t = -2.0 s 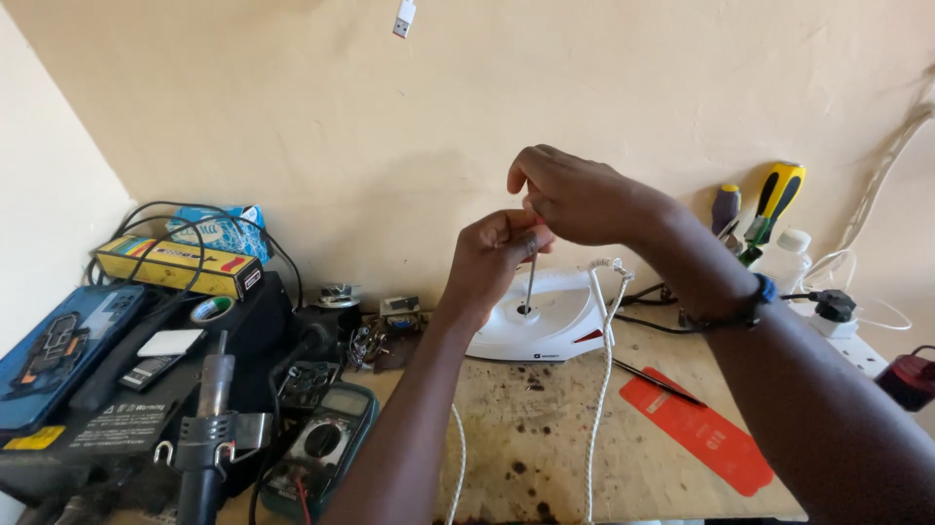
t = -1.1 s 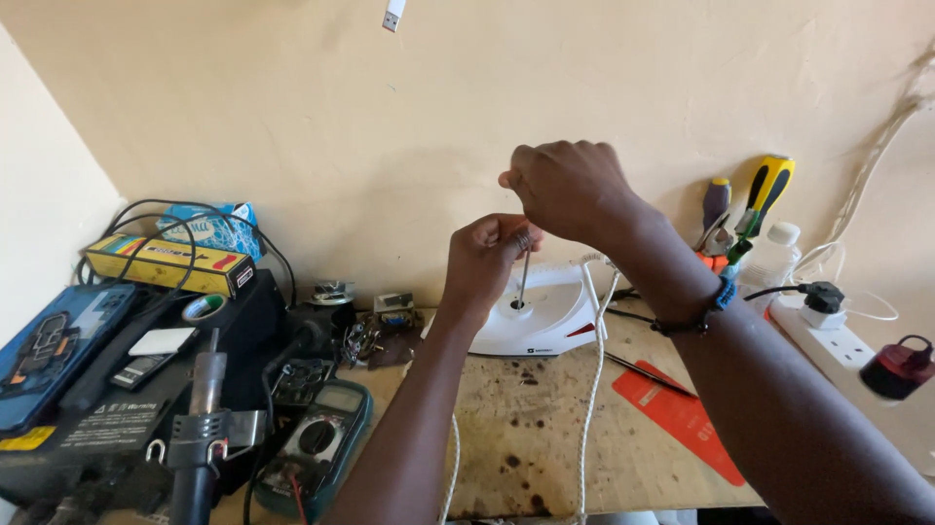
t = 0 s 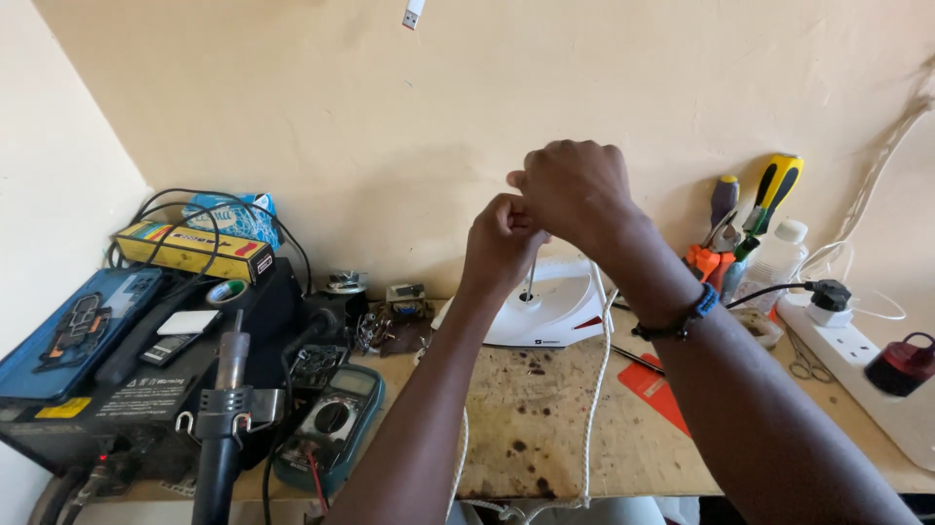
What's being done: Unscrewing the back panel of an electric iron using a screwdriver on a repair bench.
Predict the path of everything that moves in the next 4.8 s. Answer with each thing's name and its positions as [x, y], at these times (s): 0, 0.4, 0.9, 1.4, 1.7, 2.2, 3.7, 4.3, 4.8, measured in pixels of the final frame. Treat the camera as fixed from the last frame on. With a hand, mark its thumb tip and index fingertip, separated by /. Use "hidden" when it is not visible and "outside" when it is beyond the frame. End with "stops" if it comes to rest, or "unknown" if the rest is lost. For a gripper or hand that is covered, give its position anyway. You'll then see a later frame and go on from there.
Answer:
red-handled screwdriver: [536, 235] [534, 232] [536, 234] [542, 233] [539, 232] [549, 231] [576, 244] [568, 245] [582, 234]
left hand: [545, 237]/[537, 217] [542, 221]/[540, 207] [540, 226]/[541, 214] [523, 301]/[521, 257] [528, 305]/[532, 265] [530, 311]/[537, 278] [531, 300]/[532, 303] [533, 304]/[534, 301] [532, 298]/[526, 304]
right hand: [520, 178]/[541, 189] [515, 202]/[523, 180] [514, 201]/[536, 186] [529, 203]/[536, 185] [530, 214]/[519, 194] [552, 213]/[533, 190] [590, 227]/[597, 224] [581, 228]/[587, 224] [603, 220]/[609, 213]

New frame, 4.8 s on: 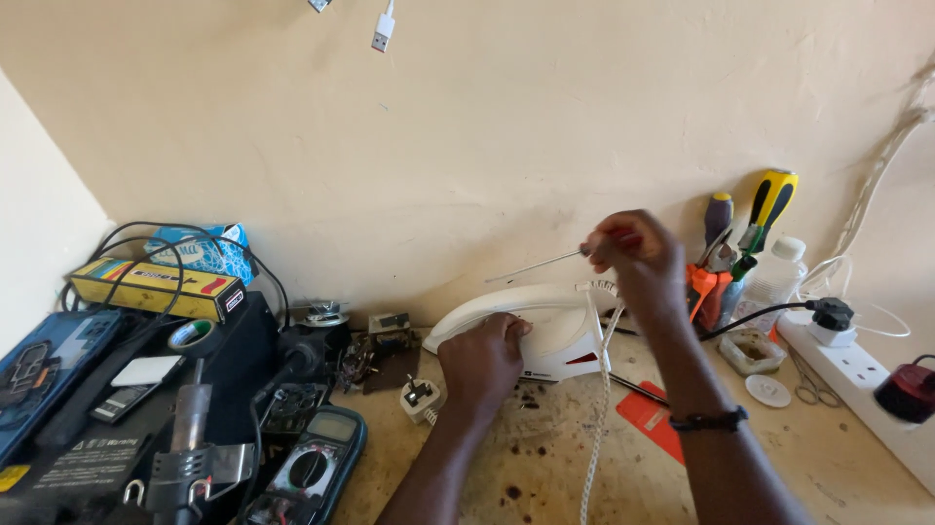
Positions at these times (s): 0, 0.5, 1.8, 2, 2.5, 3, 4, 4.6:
red-handled screwdriver: [570, 255] [684, 284] [708, 370] stops
left hand: [520, 321]/[514, 328] [523, 319]/[507, 328] [403, 279]/[397, 287] [343, 285]/[347, 294] [328, 297]/[335, 306] [499, 306]/[483, 289] [498, 317]/[482, 305] [491, 299]/[479, 298]
right hand: [591, 238]/[597, 231] [695, 286]/[702, 285] [582, 288]/[577, 279] [582, 289]/[575, 279] [582, 290]/[577, 280] [619, 247]/[592, 264] [593, 320]/[588, 317] [586, 314]/[585, 309]

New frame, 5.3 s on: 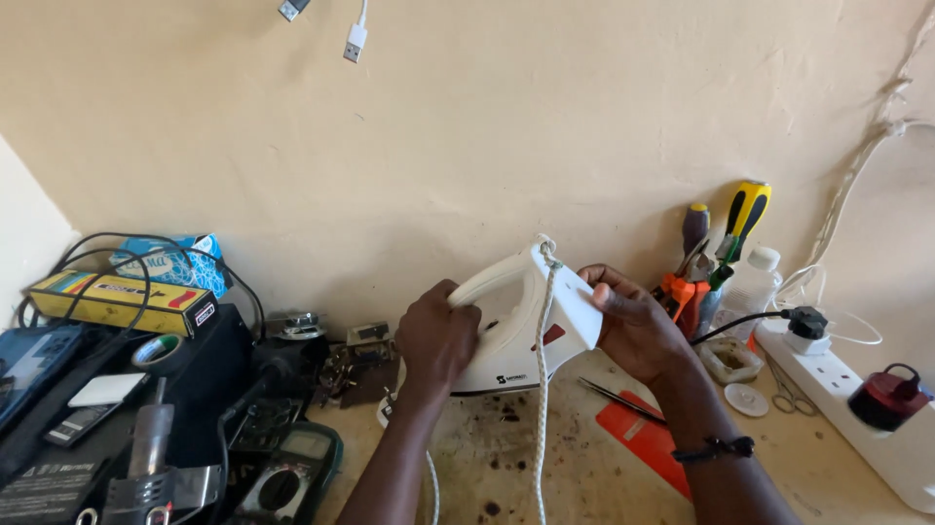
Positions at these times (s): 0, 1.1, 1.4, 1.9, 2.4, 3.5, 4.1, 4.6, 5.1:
white electric iron: [511, 332] [505, 334] [524, 361] [508, 382] [506, 390] [517, 396] [507, 396] [497, 407] [501, 407]
metal tweezers: [625, 404] [625, 404] [625, 404] [625, 404] [613, 377] [541, 280] [545, 266] [538, 273] [522, 291]
white iron back panel: [574, 299] [551, 261] [556, 282] [536, 293] [523, 294] hidden hidden hidden hidden
left hand: [469, 313]/[472, 310] [471, 339]/[470, 346] [486, 346]/[494, 337] [488, 327]/[476, 304] [480, 336]/[467, 325] [477, 305]/[469, 325] [479, 303]/[434, 318] [498, 304]/[481, 295] [499, 314]/[481, 311]
right hand: [592, 283]/[576, 282] [600, 264]/[578, 245] [578, 275]/[564, 265] [584, 329]/[579, 328] [585, 359]/[590, 362] [561, 298]/[549, 275] [577, 253]/[571, 248] [548, 260]/[547, 258] [507, 292]/[504, 289]

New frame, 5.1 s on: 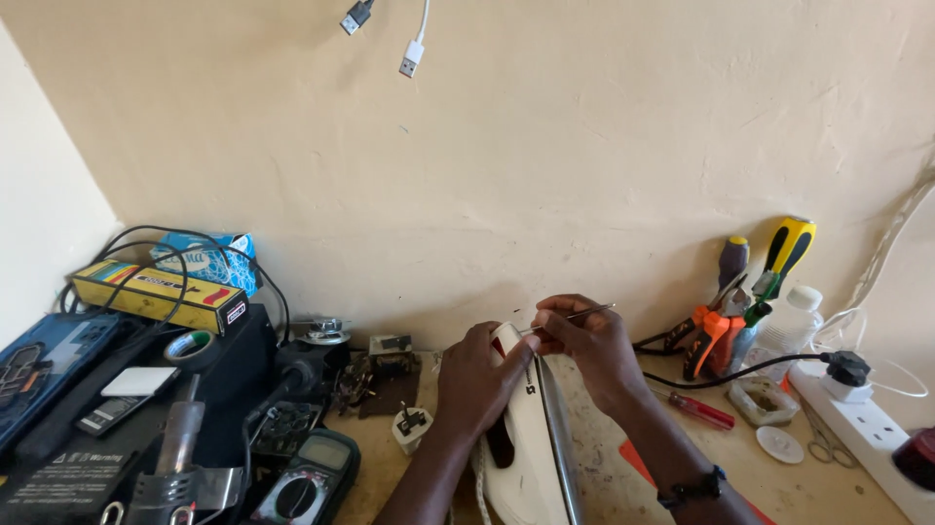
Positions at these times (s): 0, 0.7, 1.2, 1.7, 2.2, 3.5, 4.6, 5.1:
white electric iron: [527, 433] [530, 429] [532, 431] [532, 431] [532, 431] [537, 434] [560, 421] [532, 423]
metal tweezers: [567, 318] [565, 316] [562, 330] [550, 325] [551, 354] [550, 350] [564, 345] [577, 356]
white iron back panel: hidden [522, 333] [528, 334] [533, 334] hidden hidden hidden [547, 329]
left hand: [532, 338]/[511, 333] [488, 342]/[485, 342] [491, 342]/[489, 342] [490, 344]/[490, 333] [498, 344]/[496, 332] [508, 340]/[506, 357] [512, 345]/[516, 335] [561, 368]/[537, 346]
right hand: [540, 316]/[536, 312] [530, 319]/[525, 307] [529, 322]/[518, 314] [538, 325]/[533, 316] [548, 345]/[531, 333] [537, 329]/[536, 335] [561, 333]/[552, 334] [564, 326]/[550, 332]

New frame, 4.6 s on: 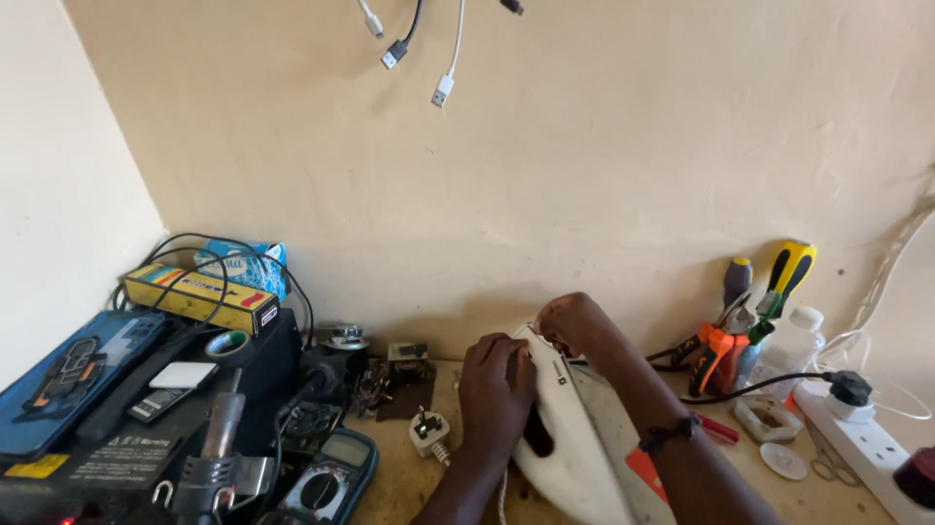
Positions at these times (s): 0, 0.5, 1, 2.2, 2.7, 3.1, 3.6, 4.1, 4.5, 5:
white electric iron: [565, 427] [538, 428] stops
metal tweezers: [570, 354] [581, 366] [595, 360] [606, 360] [597, 334] [601, 342] [608, 369] [595, 370] [617, 372] [606, 377]
white iron back panel: hidden [554, 340] [567, 350] [571, 356] stops
left hand: [521, 354]/[525, 345] [567, 377]/[545, 356] [562, 389]/[561, 346] [574, 383]/[547, 333] stops
right hand: [568, 346]/[559, 347] [570, 339]/[557, 343] [577, 335]/[582, 335] [576, 335]/[571, 337] [569, 329]/[569, 326] [592, 332]/[593, 339] [583, 358]/[584, 359] [581, 359]/[583, 362] [584, 346]/[579, 344] [588, 368]/[586, 370]

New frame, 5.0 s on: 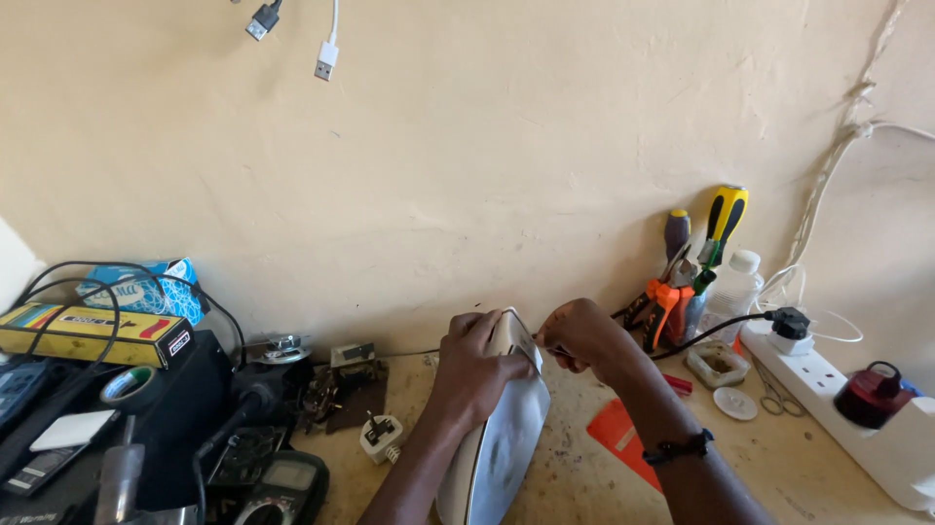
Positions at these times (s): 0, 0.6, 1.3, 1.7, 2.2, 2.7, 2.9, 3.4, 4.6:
white electric iron: [497, 423] [497, 425] [498, 421] [499, 423] [497, 424] [498, 426] [496, 424] [492, 418] [482, 393]
metal tweezers: [562, 353] [569, 351] [576, 349] [565, 351] [584, 352] [608, 376] hidden hidden hidden
white iron back panel: [524, 338] [522, 337] [527, 337] [525, 334] [523, 333] [520, 328] [515, 334] [519, 335] [555, 338]
left hand: [526, 368]/[498, 313] [527, 368]/[500, 312] [527, 367]/[502, 310] [532, 374]/[502, 311] [529, 374]/[501, 311] [537, 332]/[501, 313] [471, 330]/[482, 332] [463, 395]/[459, 405] [475, 367]/[487, 324]
right hand: [545, 345]/[543, 347] [541, 333]/[538, 347] [542, 329]/[535, 326] [547, 339]/[543, 337] [583, 338]/[576, 342] [560, 332]/[566, 337] [522, 309]/[517, 324] [514, 334]/[511, 351] [574, 395]/[545, 313]

